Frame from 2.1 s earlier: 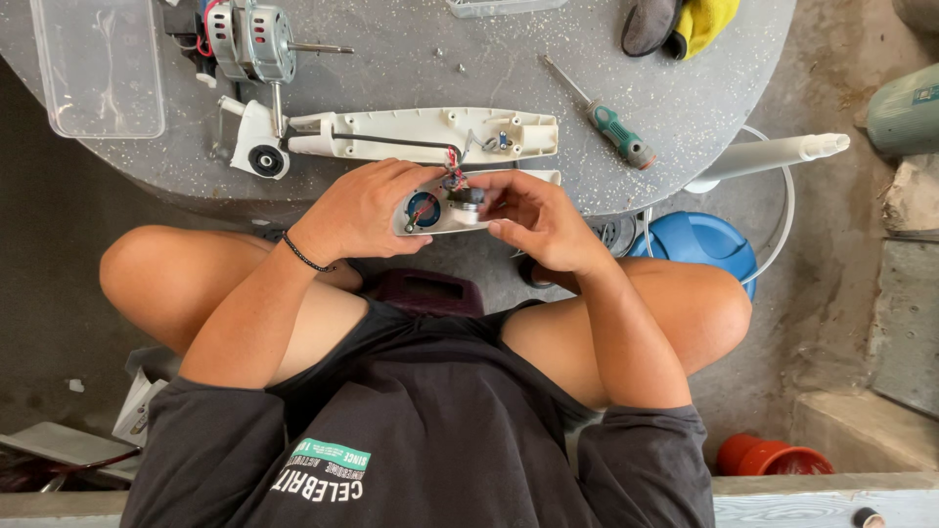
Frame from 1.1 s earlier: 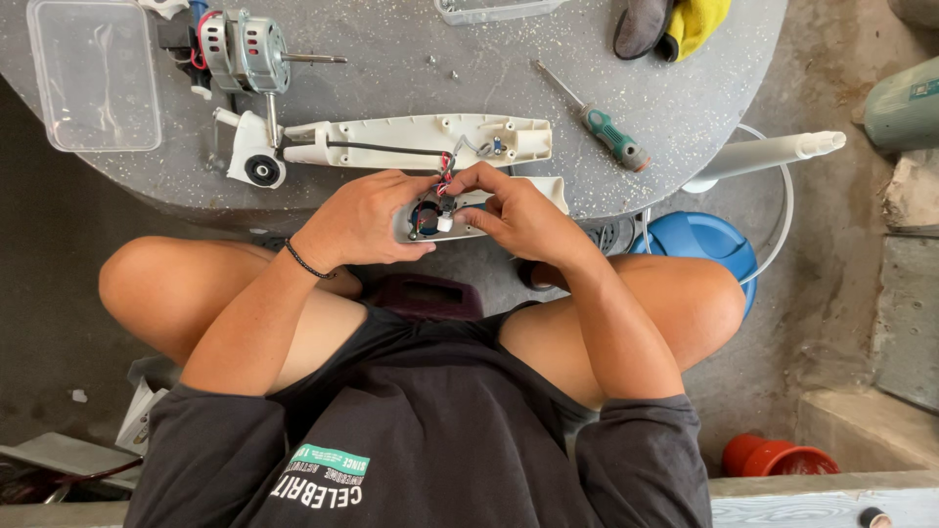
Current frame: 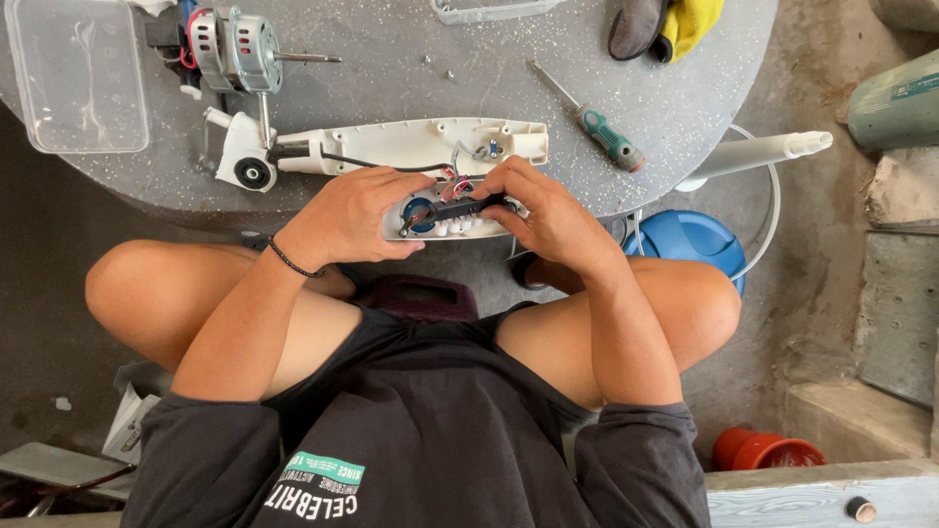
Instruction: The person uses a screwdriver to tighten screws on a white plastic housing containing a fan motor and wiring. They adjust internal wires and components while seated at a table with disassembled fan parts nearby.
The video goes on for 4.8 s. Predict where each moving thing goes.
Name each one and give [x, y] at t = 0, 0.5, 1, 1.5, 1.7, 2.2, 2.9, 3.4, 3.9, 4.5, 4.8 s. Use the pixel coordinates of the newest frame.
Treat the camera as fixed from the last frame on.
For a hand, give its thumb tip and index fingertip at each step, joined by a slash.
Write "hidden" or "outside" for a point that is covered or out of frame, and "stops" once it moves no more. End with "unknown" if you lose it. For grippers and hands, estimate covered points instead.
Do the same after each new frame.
white housing cover with blue dial: [464, 217] [461, 208] [461, 203] [469, 192] [471, 182] [465, 187] [452, 213] [450, 214] [449, 211] [449, 213] [431, 217]
black push-button switch block with wires: [458, 210] [472, 204] [474, 198] [481, 186] [484, 170] [483, 181] [477, 194] [472, 197] [472, 196] [474, 196] [463, 204]
left hand: [415, 246]/[430, 181] [416, 241]/[427, 175] [416, 235]/[424, 191] [411, 232]/[421, 202] [416, 227]/[427, 195] [433, 240]/[417, 166] [448, 226]/[440, 188] [441, 230]/[443, 190] [431, 223]/[437, 192] [428, 219]/[434, 193] [418, 214]/[428, 189]
right hand: [486, 219]/[480, 198] [504, 212]/[505, 203] [509, 209]/[509, 201] [563, 166]/[570, 154] [552, 162]/[567, 128] [533, 164]/[536, 145] [519, 175]/[540, 143] [514, 177]/[525, 153] [513, 178]/[526, 154] [518, 180]/[530, 140] [522, 195]/[530, 164]

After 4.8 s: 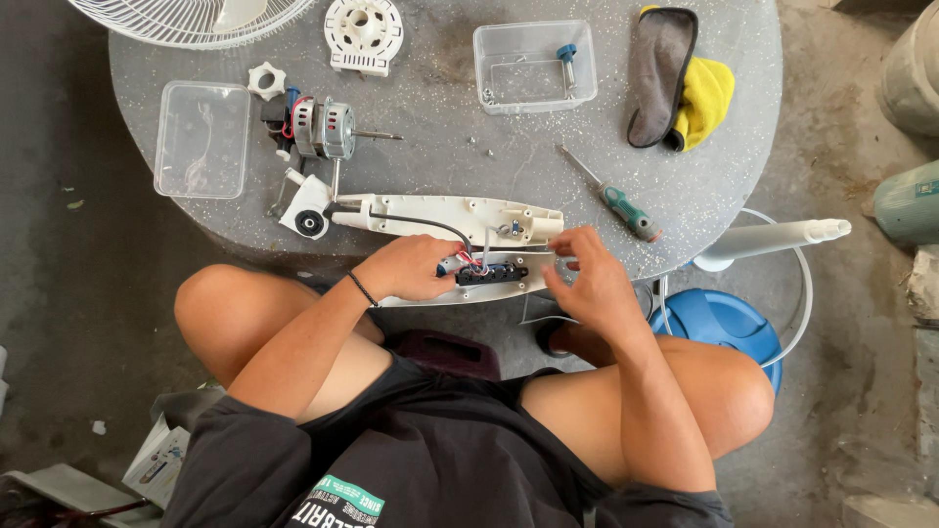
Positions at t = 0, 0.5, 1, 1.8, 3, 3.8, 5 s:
white housing cover with blue dial: [462, 283] [463, 264] [468, 251] [466, 251] [463, 261] [462, 258] [468, 250]
black push-button switch block with wires: [491, 274] [496, 255] [498, 243] [492, 241] [493, 249] [503, 245] [503, 245]
white housing with attached fan motor: [446, 217] [452, 197] [453, 184] stops
left hand: [450, 280]/[461, 259] [454, 262]/[458, 243] [458, 248]/[461, 228] [460, 275]/[458, 225] [453, 283]/[457, 261] [447, 285]/[456, 260] [455, 275]/[462, 250]
right hand: [545, 269]/[553, 242] [546, 231]/[552, 213] [550, 227]/[554, 206] [520, 245]/[520, 232] [506, 258]/[516, 247] [560, 238]/[567, 234] [508, 175]/[514, 168]

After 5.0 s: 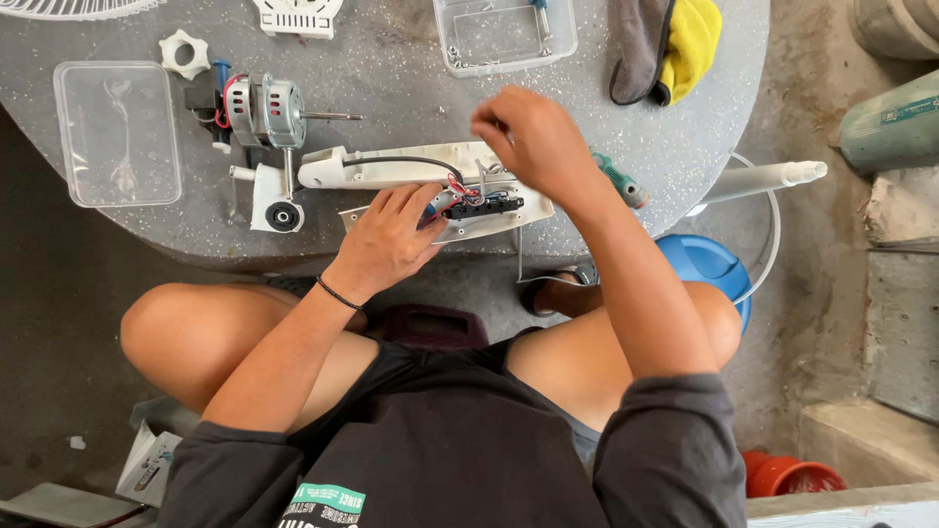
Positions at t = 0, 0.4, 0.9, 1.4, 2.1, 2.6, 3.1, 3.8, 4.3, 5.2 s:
white housing cover with blue dial: [446, 219] [448, 216] [441, 207] [437, 204] [473, 188] stops
black push-button switch block with wires: [484, 207] [462, 210] [499, 187] stops
green-handled screwdriver: [602, 164] [602, 164] [596, 150] [577, 146] [654, 150] [793, 183] [783, 193] [694, 280] [567, 328] [532, 367]
small silver screw: hidden hidden hidden hidden hidden hidden hidden hidden [471, 286] [431, 322]
left hand: [436, 247]/[440, 221] [440, 239]/[445, 216] [433, 240]/[436, 218] [429, 243]/[428, 217] [487, 213]/[493, 196] [590, 95]/[602, 84] [584, 106]/[580, 104] [566, 224]/[571, 212] [469, 272]/[477, 258] [422, 315]/[423, 303]
right hand: [481, 133]/[486, 126] [458, 224]/[460, 212] [579, 175]/[573, 173] [560, 168]/[555, 161] [633, 169]/[654, 149] [752, 201]/[776, 181] [736, 213]/[757, 190] [668, 291]/[683, 259] [570, 331]/[574, 298] [538, 357]/[538, 323]

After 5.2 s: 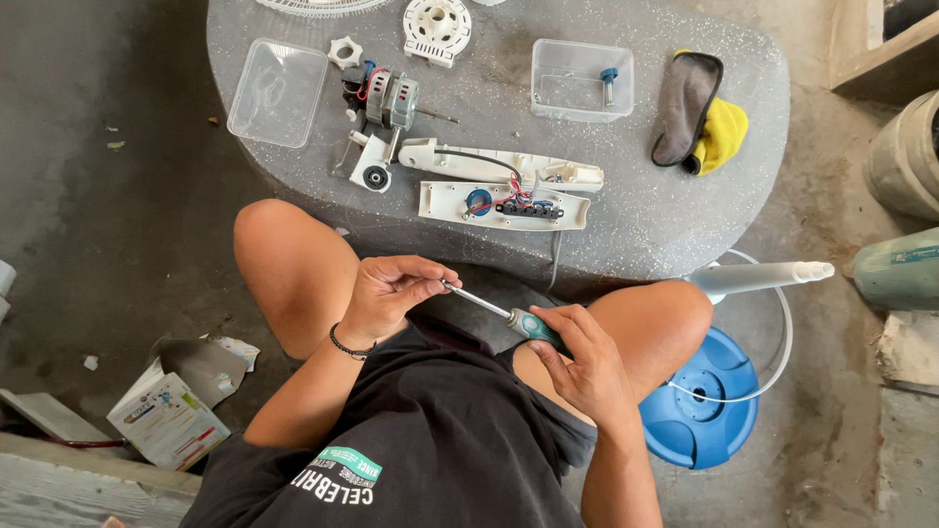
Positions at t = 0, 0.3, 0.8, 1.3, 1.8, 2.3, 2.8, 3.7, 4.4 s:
green-handled screwdriver: [525, 323] [509, 328] [512, 321] [509, 307] [522, 301] [603, 300] [564, 284] [538, 251] [521, 240]
small silver screw: [445, 283] [427, 289] [424, 288] [413, 270] [449, 244] [544, 229] [510, 222] [514, 204] [521, 200]
left hand: [434, 287]/[439, 274] [418, 292]/[420, 286] [416, 293]/[417, 285] [416, 281]/[411, 259] [438, 262]/[444, 237] [484, 221]/[493, 203] [498, 220]/[495, 206] [498, 213]/[493, 206] [502, 216]/[506, 205]
right hand: [529, 342]/[536, 308] [518, 348]/[520, 316] [524, 338]/[529, 312] [551, 329]/[556, 309] [558, 332]/[547, 312] [629, 339]/[643, 325] [584, 319]/[601, 305] [537, 280]/[559, 262] [511, 265]/[528, 253]

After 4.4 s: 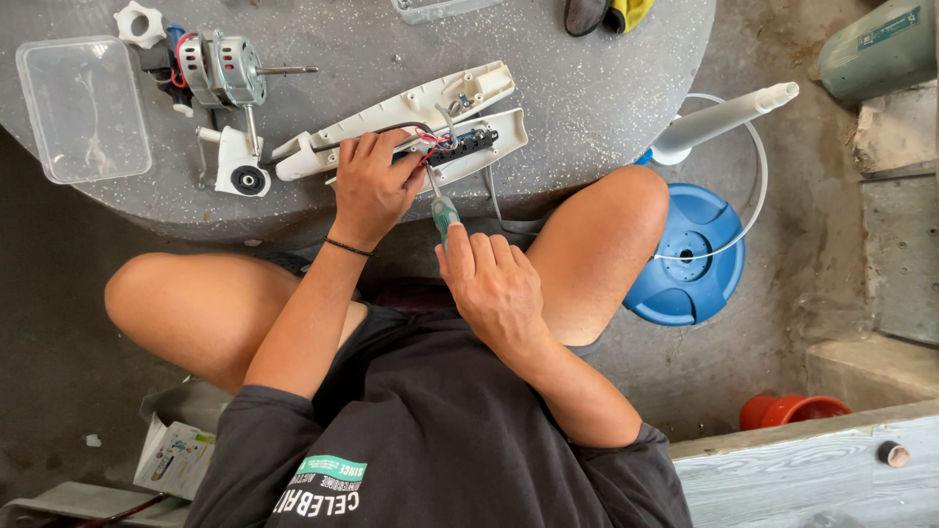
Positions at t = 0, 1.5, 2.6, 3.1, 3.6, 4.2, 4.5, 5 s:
white housing cover with blue dial: [433, 158] [426, 139] [429, 152] [433, 154] [429, 157] [419, 183] [418, 217] [418, 217]
black push-button switch block with wires: [462, 145] hidden hidden hidden hidden [458, 198] stops
green-handled screwdriver: [443, 211] hidden hidden [423, 126] [406, 115] [454, 13] [444, 61] [442, 86]
left hand: [422, 171]/[421, 158] [417, 137]/[409, 129] [425, 145]/[413, 141] [426, 146]/[414, 140] [424, 145]/[420, 146] [399, 184]/[393, 169] [359, 138]/[355, 125] [359, 123]/[355, 103]
right hand: [441, 244]/[455, 225] [416, 161]/[406, 141] [381, 117]/[408, 77] [411, 138]/[403, 85] [399, 133]/[414, 97] [466, 8]/outside [452, 65]/[474, 23] [442, 95]/[464, 57]

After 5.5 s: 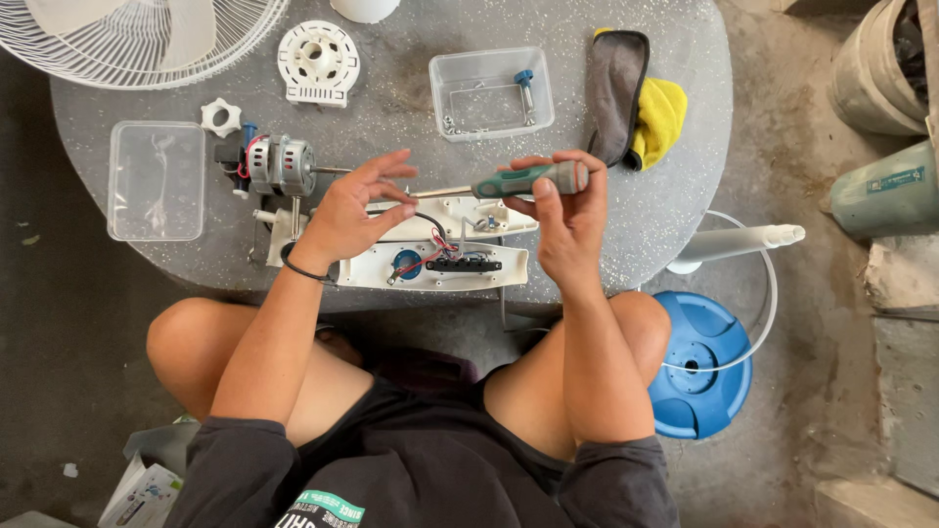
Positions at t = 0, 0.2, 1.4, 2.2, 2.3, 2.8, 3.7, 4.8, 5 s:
green-handled screwdriver: [496, 186] [498, 191] [461, 186] [475, 188] stops
small silver screw: [409, 195] [398, 210] [348, 190] [372, 203] [373, 201] [370, 205] stops
left hand: [410, 216]/[409, 156] [388, 206]/[410, 184] [352, 193]/[362, 184] [370, 208]/[370, 193] [369, 207]/[369, 191] [364, 210]/[369, 197] [356, 209]/[358, 196] [364, 205]/[363, 192] [364, 210]/[364, 196]
right hand: [541, 180]/[559, 156] [555, 175]/[562, 153] [519, 198]/[533, 166] stops

